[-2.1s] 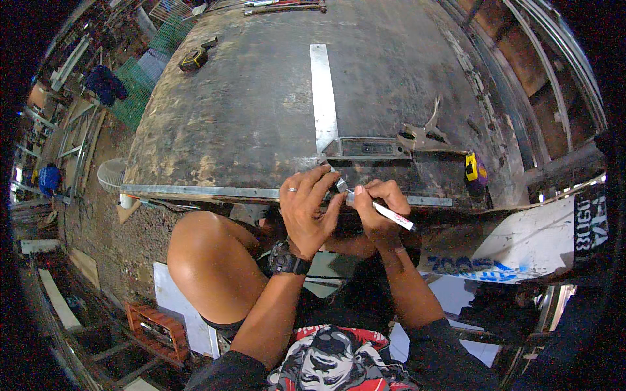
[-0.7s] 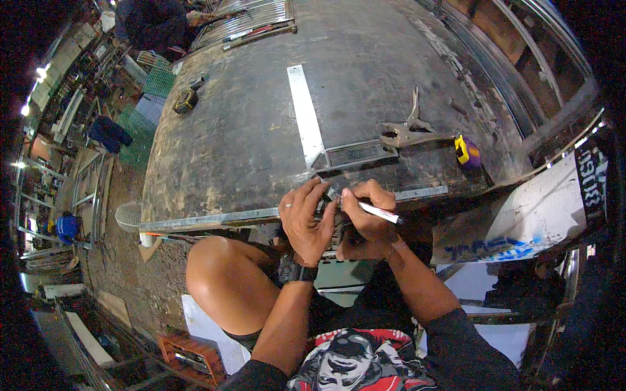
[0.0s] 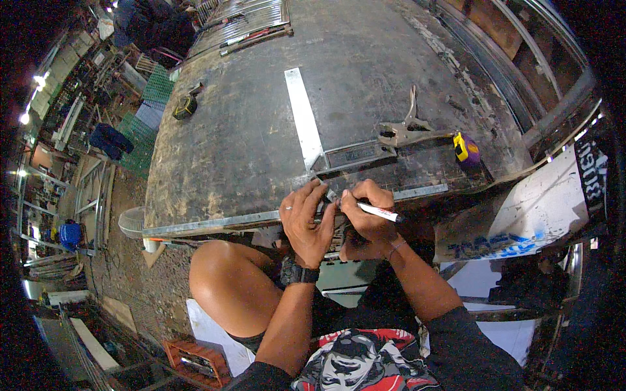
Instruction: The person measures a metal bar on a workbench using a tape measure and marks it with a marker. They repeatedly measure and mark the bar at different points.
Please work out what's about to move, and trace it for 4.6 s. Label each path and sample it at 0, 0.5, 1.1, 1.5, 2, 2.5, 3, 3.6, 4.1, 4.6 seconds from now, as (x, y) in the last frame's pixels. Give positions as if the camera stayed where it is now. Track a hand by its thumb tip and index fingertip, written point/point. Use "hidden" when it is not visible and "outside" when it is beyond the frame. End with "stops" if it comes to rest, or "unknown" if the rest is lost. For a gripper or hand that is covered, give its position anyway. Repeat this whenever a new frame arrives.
white marker pen: (374, 210) (389, 200) (375, 205) (362, 214) (362, 216) (362, 215) (364, 215) (388, 208) (382, 204) (397, 200)
left hand: (332, 205)/(324, 186) (329, 201)/(320, 184) (320, 196)/(316, 183) (320, 195)/(315, 185) (319, 196)/(316, 185) (318, 196)/(315, 185) (319, 195)/(315, 184) (317, 192)/(314, 183) (316, 196)/(321, 182) (323, 203)/(313, 178)
right hand: (342, 193)/(351, 200) (360, 184)/(368, 189) (348, 194)/(355, 189) (335, 201)/(342, 195) (334, 202)/(342, 196) (332, 201)/(341, 195) (336, 202)/(343, 198) (374, 189)/(367, 182) (347, 197)/(351, 182) (360, 191)/(368, 173)

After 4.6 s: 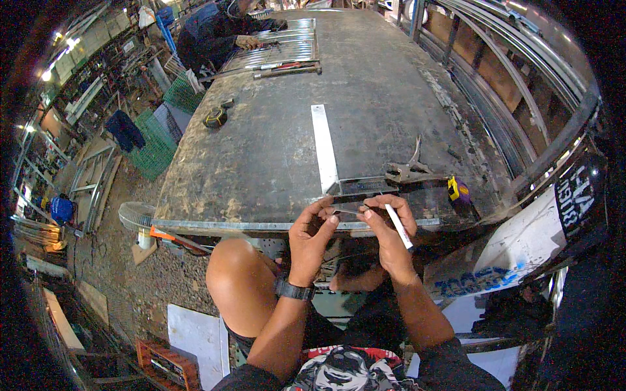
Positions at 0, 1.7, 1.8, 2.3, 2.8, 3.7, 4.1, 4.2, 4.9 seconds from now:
white marker pen: (397, 225) (432, 250) (389, 269) (384, 228) (441, 192) (381, 224) (407, 230) stops
small metal bracket piece: (346, 211) hidden (345, 214) (345, 214) (345, 214) (350, 212) (371, 199) (376, 195) (366, 194)
yellow and purple tape measure: (458, 191) (411, 221) (362, 239) (331, 220) (280, 201) (286, 193) (308, 202) (310, 202) (314, 202)
left hand: (335, 221)/(328, 200) (371, 242)/(359, 206) (376, 242)/(371, 214) (341, 229)/(329, 207) (299, 200)/(279, 204) (304, 191)/(284, 201) (324, 195)/(303, 210) (325, 198)/(304, 209) (329, 199)/(307, 208)
right hand: (367, 214)/(376, 200) (395, 240)/(426, 214) (351, 266)/(381, 237) (350, 220)/(359, 206) (425, 175)/(423, 172) (364, 218)/(367, 205) (382, 205)/(392, 191) (383, 201)/(396, 189) (380, 202)/(394, 199)

